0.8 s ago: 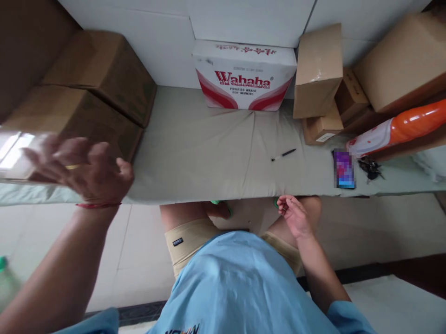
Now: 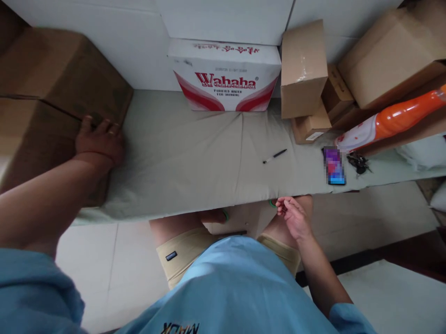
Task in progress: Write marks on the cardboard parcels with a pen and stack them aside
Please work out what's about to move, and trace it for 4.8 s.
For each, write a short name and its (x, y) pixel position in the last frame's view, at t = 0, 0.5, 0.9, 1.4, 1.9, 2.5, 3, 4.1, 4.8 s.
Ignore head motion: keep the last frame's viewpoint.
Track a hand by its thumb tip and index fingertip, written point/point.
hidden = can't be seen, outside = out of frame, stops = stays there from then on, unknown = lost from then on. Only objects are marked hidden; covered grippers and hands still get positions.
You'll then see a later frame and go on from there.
large cardboard box with green print: (45, 148) (33, 154) stops
small plain cardboard box: (304, 70) (304, 70) (304, 70) (304, 70) (304, 70) (307, 66) hidden (234, 229) (242, 182)
left hand: (120, 137)/(127, 134) (140, 157)/(139, 153) (106, 195)/(105, 211) (126, 197)/(118, 195) (154, 193)/(148, 185) stops
right hand: (285, 201)/(280, 201) (286, 203)/(281, 203) (282, 200)/(277, 200) (287, 200)/(283, 200) (294, 138)/(335, 112) (287, 93)/(334, 57) unknown

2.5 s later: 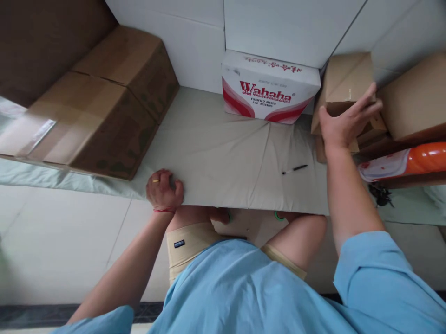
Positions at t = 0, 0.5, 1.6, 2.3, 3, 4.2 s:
small plain cardboard box: (346, 93) hidden (264, 230) (266, 187) (275, 187) (254, 181)

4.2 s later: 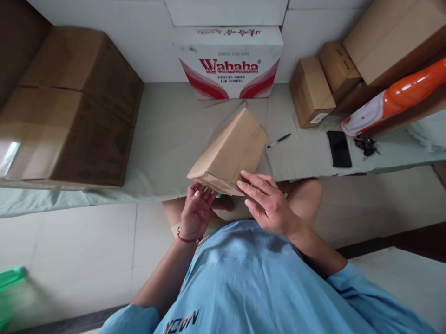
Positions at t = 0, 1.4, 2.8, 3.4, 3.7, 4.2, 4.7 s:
small plain cardboard box: (230, 153) (231, 180) (232, 178) stops
left hand: (199, 191)/(201, 184) (222, 173)/(210, 154) (257, 187)/(250, 163) (261, 190)/(252, 162) stops
right hand: (248, 201)/(233, 182) (256, 183)/(254, 162) (283, 134)/(279, 135) (258, 139)/(261, 143) stops

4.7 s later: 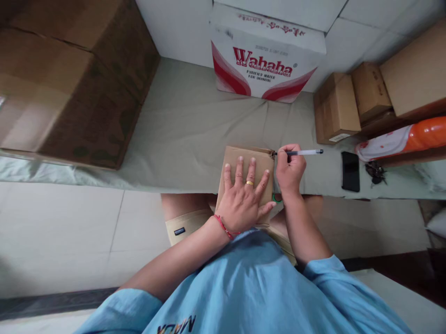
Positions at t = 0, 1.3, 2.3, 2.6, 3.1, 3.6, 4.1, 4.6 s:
pen: (299, 153) (313, 155) (304, 159) stops
smartphone: (351, 172) (351, 172) (350, 168) (349, 167) (342, 178) (303, 171) (283, 170) (287, 171)
left hand: (274, 204)/(269, 171) (273, 204)/(269, 171) (251, 212)/(256, 179) (236, 221)/(256, 188) (256, 217)/(263, 192) (259, 218)/(264, 189) stops
right hand: (282, 150)/(280, 155) (294, 150)/(292, 154) (338, 175)/(366, 175) (337, 173)/(358, 176) (329, 181)/(351, 183) (291, 179)/(306, 171) (268, 181)/(291, 167) (271, 183)/(294, 169)

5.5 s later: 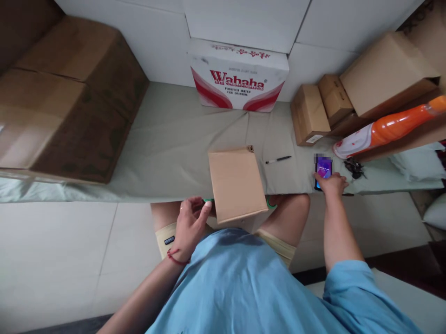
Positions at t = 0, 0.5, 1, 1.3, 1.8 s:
left hand: (210, 201)/(203, 200) (220, 199)/(224, 204) (235, 224)/(229, 224) (240, 223)/(238, 216) (240, 221)/(239, 211)
right hand: (313, 174)/(331, 174) (268, 194)/(267, 177) unknown

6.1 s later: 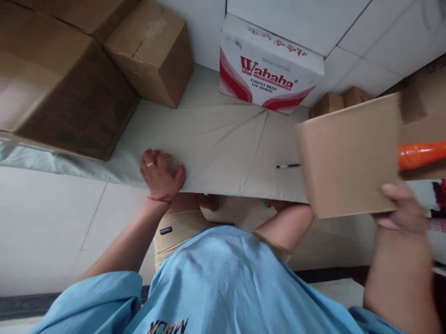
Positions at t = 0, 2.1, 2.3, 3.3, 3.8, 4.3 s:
oblong taped cardboard box with torn hole: (351, 156) (265, 184) (270, 186) (244, 201) (270, 195) (240, 186)
left hand: (183, 166)/(175, 156) (242, 209)/(226, 175) (251, 212)/(235, 172) unknown
right hand: (365, 180)/(350, 170) (320, 192)/(300, 188) (310, 194)/(298, 188) (273, 247)/(284, 232) (300, 211)/(314, 190) (288, 193)/(285, 185)

